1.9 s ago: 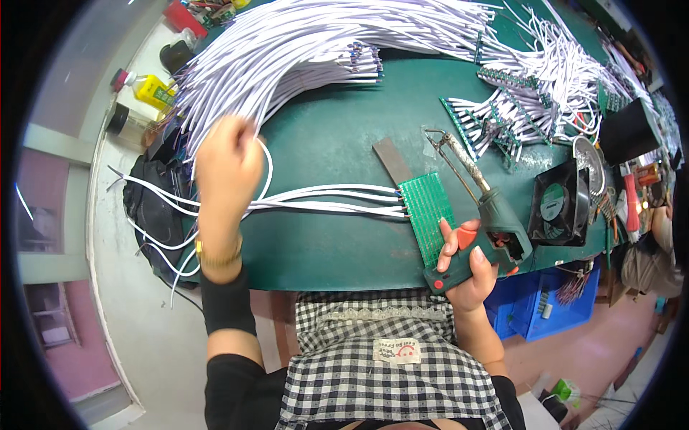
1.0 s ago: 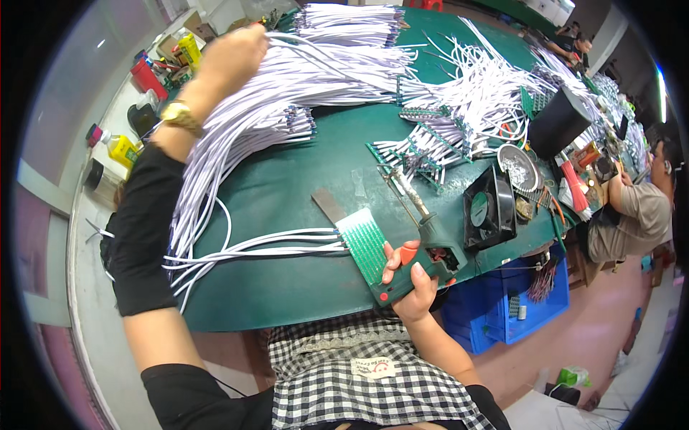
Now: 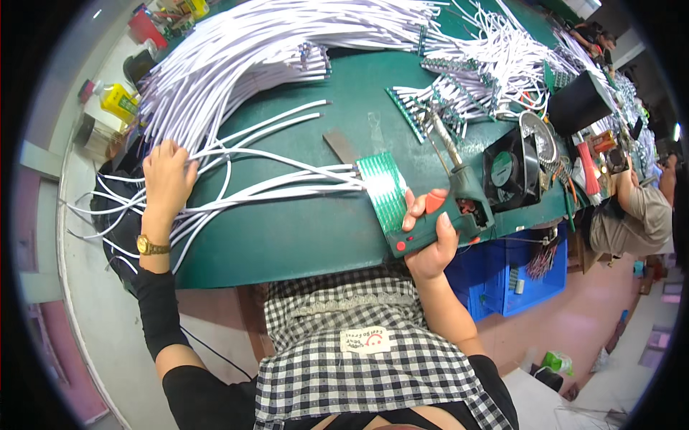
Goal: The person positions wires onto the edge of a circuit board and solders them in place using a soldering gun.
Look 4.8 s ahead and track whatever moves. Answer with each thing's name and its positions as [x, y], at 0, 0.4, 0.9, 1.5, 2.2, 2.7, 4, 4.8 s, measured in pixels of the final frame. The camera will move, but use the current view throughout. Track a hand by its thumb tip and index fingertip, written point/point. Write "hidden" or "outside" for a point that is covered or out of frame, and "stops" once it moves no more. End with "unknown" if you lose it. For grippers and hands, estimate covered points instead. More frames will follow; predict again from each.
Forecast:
green soldering gun: [464, 188] [466, 194] [451, 192] [453, 195] [457, 192] [460, 192] [473, 250] [444, 289]
left hand: [191, 165]/[185, 161] [370, 180]/[376, 168] [354, 211]/[349, 206] [352, 208]/[342, 207] [357, 206]/[347, 205] stops
right hand: [443, 216]/[437, 191] [444, 221]/[436, 195] [430, 230]/[423, 200] [432, 238]/[424, 203] [435, 235]/[426, 201] [437, 234]/[430, 200] [431, 285]/[439, 248] [417, 312]/[415, 296]

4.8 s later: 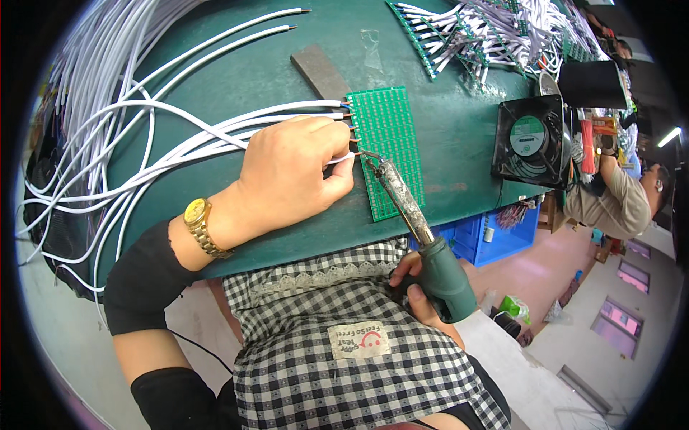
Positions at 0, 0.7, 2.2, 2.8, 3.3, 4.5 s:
green soldering gun: [438, 261] [448, 267] [459, 209] [445, 201] [421, 211] [462, 262]
white cable: [138, 103] hidden [153, 186] stops
white cable: [135, 119] [135, 119] [135, 98] [147, 226] [163, 211] [166, 213]
right hand: [406, 286]/[404, 267] [405, 295]/[415, 261] [419, 239]/[422, 209] [382, 234]/[399, 202] [385, 232]/[393, 203] [415, 288]/[428, 252]

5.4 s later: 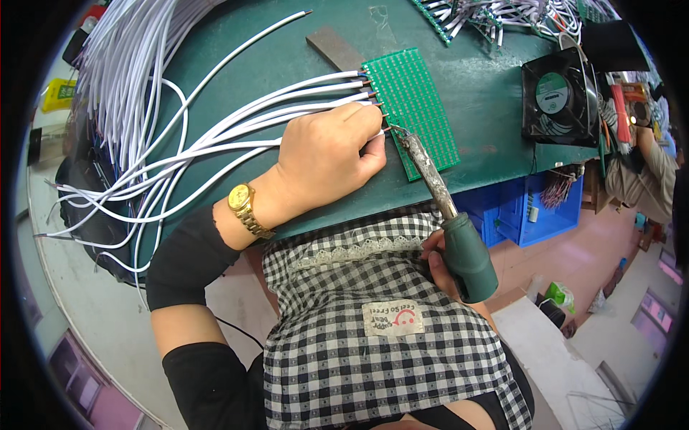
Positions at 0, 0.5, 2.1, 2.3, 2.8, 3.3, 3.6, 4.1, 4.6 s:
green soldering gun: [461, 236] [466, 240] [511, 210] [500, 184] [509, 193] [510, 189] [515, 216] [475, 250] [473, 249]
white cable: [194, 195] [196, 195] [226, 182] stops
white cable: [156, 143] [156, 143] [216, 197] [233, 206] [251, 207] [235, 206] [197, 210] stops
left hand: [374, 137]/[364, 139] [376, 135]/[366, 136] [413, 199]/[393, 200] [416, 211]/[399, 209] [425, 223]/[410, 220] [414, 225]/[416, 215] [384, 152]/[377, 150] [379, 147]/[361, 151] [379, 147]/[363, 151]
right hand: [426, 256]/[427, 246] [431, 253]/[432, 243] [445, 227]/[468, 201] [427, 215]/[455, 179] [441, 222]/[463, 194] [437, 224]/[467, 189] [457, 233]/[480, 210] [434, 258]/[437, 245] [432, 258]/[434, 247]

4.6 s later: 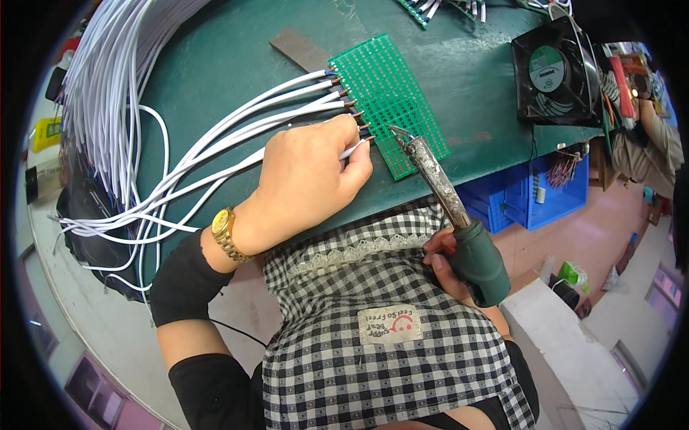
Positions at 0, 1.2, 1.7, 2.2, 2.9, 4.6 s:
green soldering gun: [473, 245] [473, 257] [464, 248] [477, 246] [494, 221] [466, 195]
white cable: [188, 229] [204, 228] [202, 228] [202, 229] [203, 224] [202, 233]
left hand: [359, 147]/[343, 154] [363, 146]/[351, 149] [362, 146]/[349, 148] [360, 147]/[347, 149] [368, 156]/[361, 151] outside
right hand: [429, 257]/[431, 245] [432, 259]/[432, 253] [433, 256]/[437, 243] [438, 257]/[446, 230] [453, 243]/[466, 215] [435, 220]/[444, 200]

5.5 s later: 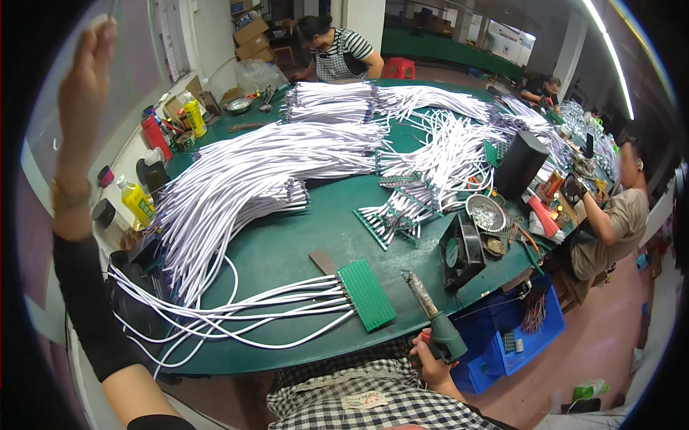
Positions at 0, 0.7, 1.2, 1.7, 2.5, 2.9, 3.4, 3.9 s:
green soldering gun: [441, 327] [472, 330] [459, 349] [423, 320] [420, 318] [445, 321] [443, 357] [436, 379]
white cable: hidden [220, 297] [219, 244] [240, 261] [246, 264] [255, 246] [251, 241] [251, 239]
left hand: [115, 62]/[121, 46] [220, 297]/[217, 284] [365, 339]/[364, 330] [365, 354]/[358, 351] [376, 366]/[370, 358] [354, 331]/[350, 329] [352, 324]/[345, 324] [356, 324]/[346, 323]
right hand: [419, 345]/[424, 332] [445, 344]/[450, 329] [431, 362]/[439, 345] [387, 349]/[399, 328] [388, 356]/[397, 332] [407, 346]/[422, 326] [409, 375]/[416, 359] [409, 393]/[410, 387]

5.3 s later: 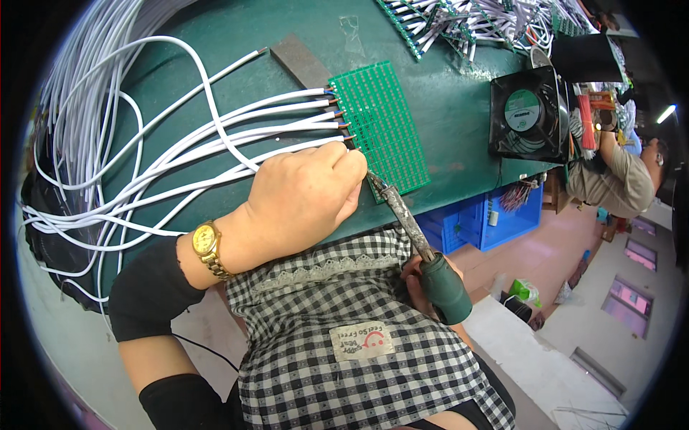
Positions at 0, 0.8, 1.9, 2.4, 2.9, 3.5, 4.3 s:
green soldering gun: [438, 275] [459, 272] [449, 239] [460, 209] [458, 210] [453, 216] [451, 227]
white cable: [172, 40] [156, 40] [135, 108] stops
white cable: [124, 148] [124, 148] [102, 167] [170, 219] [169, 223] [181, 227] [190, 229]
right hand: [412, 271]/[412, 268] [419, 276]/[432, 258] [417, 248]/[424, 237] [395, 240]/[419, 209] [391, 237]/[418, 208] [387, 240]/[412, 209] [389, 260]/[412, 232]

